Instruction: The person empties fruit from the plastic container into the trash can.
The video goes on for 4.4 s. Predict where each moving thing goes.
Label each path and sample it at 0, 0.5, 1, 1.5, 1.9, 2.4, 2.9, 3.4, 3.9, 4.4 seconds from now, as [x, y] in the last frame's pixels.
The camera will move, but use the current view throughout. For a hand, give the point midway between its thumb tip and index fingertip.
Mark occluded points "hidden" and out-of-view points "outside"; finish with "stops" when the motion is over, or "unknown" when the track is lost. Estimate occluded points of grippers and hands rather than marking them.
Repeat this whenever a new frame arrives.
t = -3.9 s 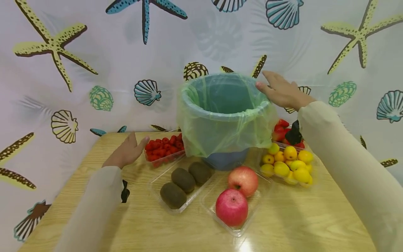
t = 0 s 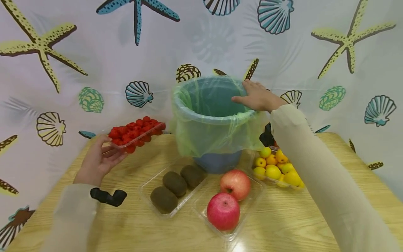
clear plastic strawberry container: [135, 136] [123, 120] [125, 101] [143, 88] [162, 85] [174, 84] [184, 82] [194, 83] [198, 86] [199, 87]
pile of small red strawberries: [135, 132] [124, 118] [126, 98] [145, 86] [162, 83] [174, 81] [183, 79] [191, 82] [195, 88] [196, 91]
left hand: [115, 137] [103, 123] [103, 104] [119, 88] [132, 85] [145, 84] [156, 80] [165, 81] [170, 82] [172, 82]

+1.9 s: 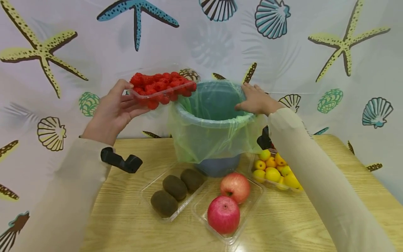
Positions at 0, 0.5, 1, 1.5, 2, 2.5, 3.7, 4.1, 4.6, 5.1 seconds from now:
clear plastic strawberry container: [161, 89] [173, 88] [183, 86] [193, 87] [197, 89] [198, 91] [200, 94] [202, 93] [206, 93] [207, 91]
pile of small red strawberries: [162, 87] [173, 85] [182, 83] [190, 86] [195, 91] [196, 95] [204, 107] [202, 105] [207, 110] [207, 111]
left hand: [132, 89] [145, 88] [155, 84] [165, 85] [170, 86] [171, 86] [182, 86] [183, 84] [187, 84] [187, 82]

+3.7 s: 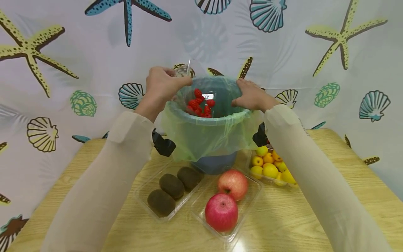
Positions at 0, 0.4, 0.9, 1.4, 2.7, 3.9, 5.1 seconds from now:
clear plastic strawberry container: [195, 91] [197, 90] [201, 90] [202, 88] [201, 87] [195, 94] [144, 92]
left hand: [176, 83] [177, 81] [181, 82] [182, 79] [185, 81] [159, 82] [109, 94]

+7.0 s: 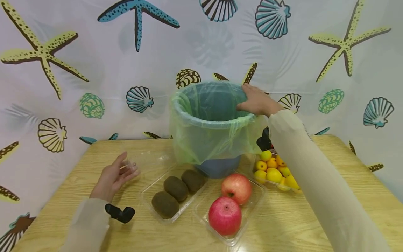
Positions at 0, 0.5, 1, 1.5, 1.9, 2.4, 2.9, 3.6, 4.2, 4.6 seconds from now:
left hand: [126, 152] [126, 156] [128, 160] [122, 166] [121, 173] [130, 188] [142, 197] [138, 190] [138, 186] [141, 185]

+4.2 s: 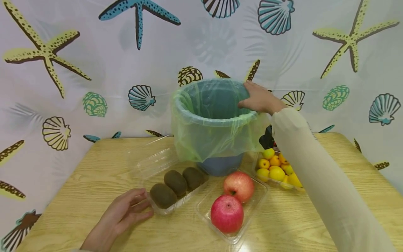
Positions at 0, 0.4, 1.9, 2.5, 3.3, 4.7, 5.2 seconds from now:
clear plastic kiwi container: [176, 188] [175, 188] [163, 192] [150, 180] [128, 147] [140, 97] [163, 92]
three brown kiwis: [176, 183] [175, 182] [163, 186] [150, 174] [131, 142] [141, 91] [163, 87]
left hand: [140, 184] [144, 183] [132, 191] [119, 181] [108, 152] [117, 103] [134, 93]

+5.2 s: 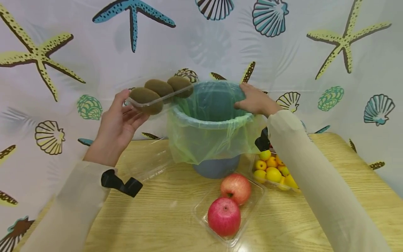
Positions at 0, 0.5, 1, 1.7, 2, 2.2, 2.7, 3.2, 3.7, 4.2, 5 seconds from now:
clear plastic kiwi container: [159, 94] [177, 91] [186, 88] [190, 88] [192, 89] [193, 89] [194, 90] [196, 91] [195, 91] [191, 89] [182, 95]
three brown kiwis: [159, 90] [177, 87] [186, 86] [194, 89] [196, 91] [197, 92] [198, 95] [201, 97] hidden hidden hidden
left hand: [129, 96] [148, 88] [157, 85] [164, 83] [168, 83] [170, 83] [173, 83] [175, 83] [175, 82] [167, 82] [146, 94]

